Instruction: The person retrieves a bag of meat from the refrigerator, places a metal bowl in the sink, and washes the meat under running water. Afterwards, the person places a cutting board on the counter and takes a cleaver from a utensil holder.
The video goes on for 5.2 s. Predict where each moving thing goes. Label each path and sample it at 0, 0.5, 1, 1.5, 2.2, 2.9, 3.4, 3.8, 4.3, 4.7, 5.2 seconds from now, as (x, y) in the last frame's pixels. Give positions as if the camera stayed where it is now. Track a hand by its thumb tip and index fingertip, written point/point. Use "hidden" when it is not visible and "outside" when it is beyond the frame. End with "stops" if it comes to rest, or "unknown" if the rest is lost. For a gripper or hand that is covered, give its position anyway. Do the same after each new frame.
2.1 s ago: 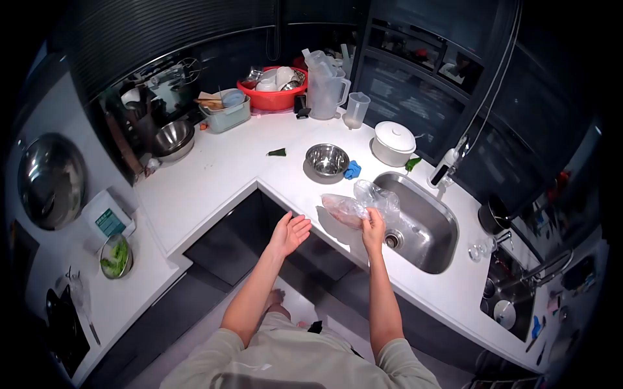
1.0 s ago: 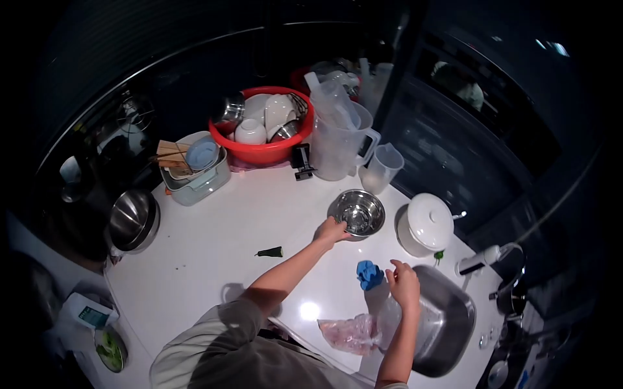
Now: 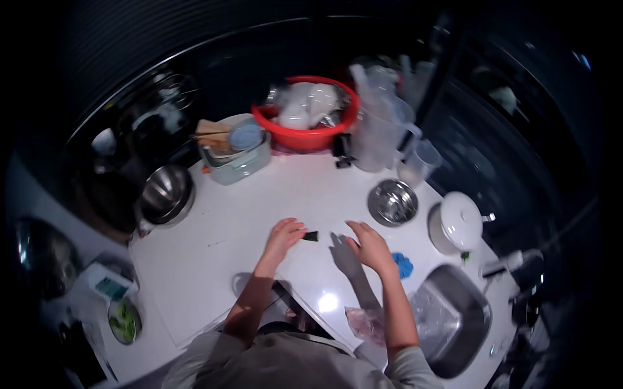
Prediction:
left hand: (291, 222)/(294, 220) (412, 266)/(414, 268) (474, 375)/(474, 376) outside unknown
right hand: (350, 240)/(350, 224) (455, 320)/(470, 311) outside unknown

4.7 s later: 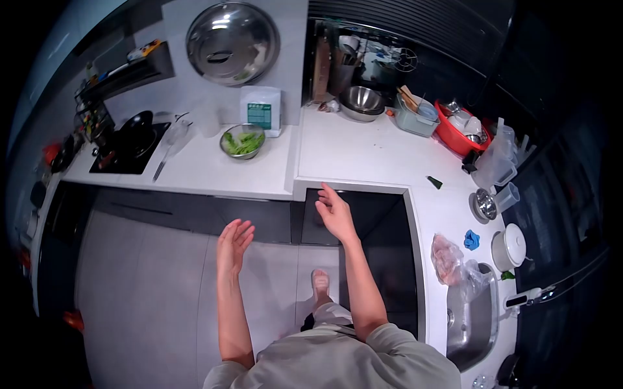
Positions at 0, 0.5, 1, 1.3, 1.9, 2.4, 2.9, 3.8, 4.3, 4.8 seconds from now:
large steel mixing bowl: (363, 101) (363, 101) (362, 100) (362, 100) (403, 101) (495, 242) (481, 337) (451, 322) (460, 324) (460, 324)
left hand: (233, 224)/(240, 221) (331, 119)/(331, 121) (348, 99)/(340, 96) (345, 102)/(339, 96) (378, 101)/(376, 91) (474, 223)/(480, 211) (469, 321)/(478, 308) (444, 307)/(445, 300) (471, 320)/(472, 319) (468, 262)/(467, 261)
right hand: (319, 203)/(323, 184) (376, 126)/(381, 118) (378, 106)/(386, 105) (378, 108)/(386, 103) (415, 117)/(427, 112) (491, 272)/(506, 275) (471, 360)/(479, 364) (447, 342)/(450, 345) (471, 323)/(475, 321) (465, 293)/(463, 287)

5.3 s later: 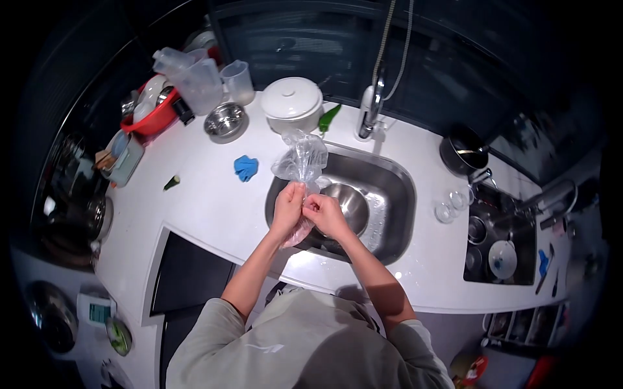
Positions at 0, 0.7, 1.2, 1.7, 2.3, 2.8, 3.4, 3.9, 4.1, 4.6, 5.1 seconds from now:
clear plastic meat bag: (300, 185) (337, 190) (332, 197) (338, 205) (338, 209) (336, 214) (332, 197) (331, 195) (336, 197) (329, 198) (340, 207)
left hand: (302, 185)/(304, 198) (347, 207)/(334, 208) (309, 196)/(310, 195) (322, 199)/(334, 204) (326, 204)/(339, 209) (325, 209)/(337, 210) (335, 206)/(341, 210) (345, 207)/(348, 208) (340, 204)/(346, 207) (332, 206)/(336, 211) (330, 210)/(334, 207)
right hand: (305, 209)/(310, 208) (370, 199)/(370, 203) (366, 208)/(365, 203) (364, 205)/(352, 202) (362, 214)/(354, 213) (361, 215)/(356, 209) (353, 219)/(349, 215) (356, 216)/(352, 210) (358, 214)/(352, 209) (353, 210)/(348, 207) (347, 224)/(346, 220)

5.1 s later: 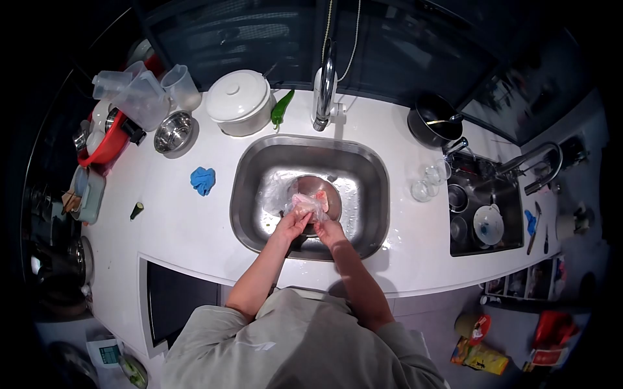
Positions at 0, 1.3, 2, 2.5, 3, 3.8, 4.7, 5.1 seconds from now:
clear plastic meat bag: (307, 205) (350, 198) (348, 186) stops
raw chicken wing: hidden (294, 197) (293, 191) (309, 175) (302, 161) (303, 186) (298, 176) (300, 177)
left hand: (299, 207)/(303, 203) (357, 235)/(351, 236) (311, 204)/(316, 206) (311, 174)/(316, 174) (303, 189)/(299, 190) (298, 177)/(297, 182) (284, 166)/(295, 169) (295, 180)/(299, 181)
right hand: (320, 218)/(318, 213) (348, 152)/(354, 144) (343, 96)/(339, 107) (339, 110)/(340, 98) (300, 156)/(299, 167) (308, 187)/(309, 184) (300, 176)/(305, 176) (304, 161)/(304, 173)

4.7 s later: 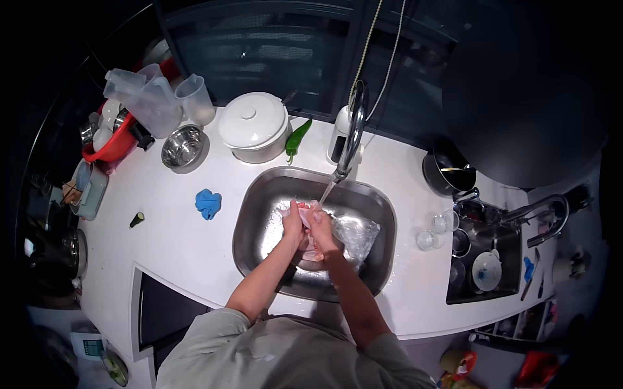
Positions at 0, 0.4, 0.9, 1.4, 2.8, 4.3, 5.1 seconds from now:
raw chicken wing: (307, 215) (308, 217) (313, 222) (320, 225) (366, 238) (357, 238) (357, 238)
raw chicken wing: (309, 244) (309, 244) (309, 244) (309, 244) (314, 237) (307, 225) (307, 211)
left hand: (293, 201)/(304, 205) (303, 220)/(307, 220) (311, 223)/(313, 223) (307, 229)/(307, 211) (315, 243)/(306, 234) (317, 209)/(318, 205) (298, 194)/(306, 200)
right hand: (308, 213)/(313, 212) (314, 197)/(312, 207) (313, 206)/(315, 212) (312, 208)/(309, 212) (357, 246)/(363, 240) (309, 219)/(311, 207) (316, 195)/(313, 208)

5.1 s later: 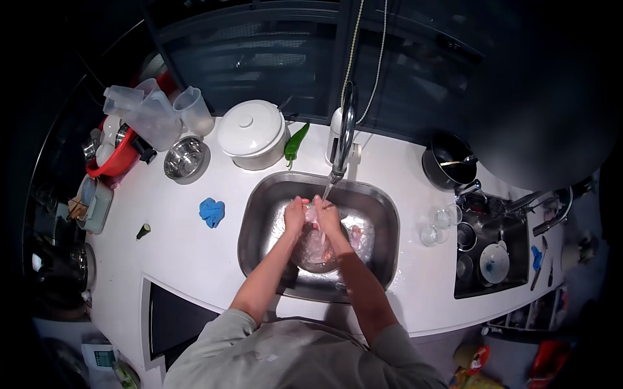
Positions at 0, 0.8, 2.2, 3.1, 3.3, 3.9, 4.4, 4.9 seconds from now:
raw chicken wing: (310, 214) (332, 228) (312, 213) (318, 219) (310, 219) (319, 223) (359, 226) (366, 233)
left hand: (299, 197)/(308, 203) (323, 202)/(325, 214) (323, 209)/(325, 210) (315, 210)/(312, 219) (312, 216)/(315, 222) (316, 221)/(319, 227) (320, 235)/(316, 230) (324, 243)/(317, 239)
right hand: (317, 197)/(315, 210) (341, 222)/(336, 235) (310, 215)/(316, 209) (320, 206)/(327, 217) (311, 204)/(317, 211) (320, 210)/(328, 220) (353, 241)/(370, 224) (339, 241)/(348, 227)

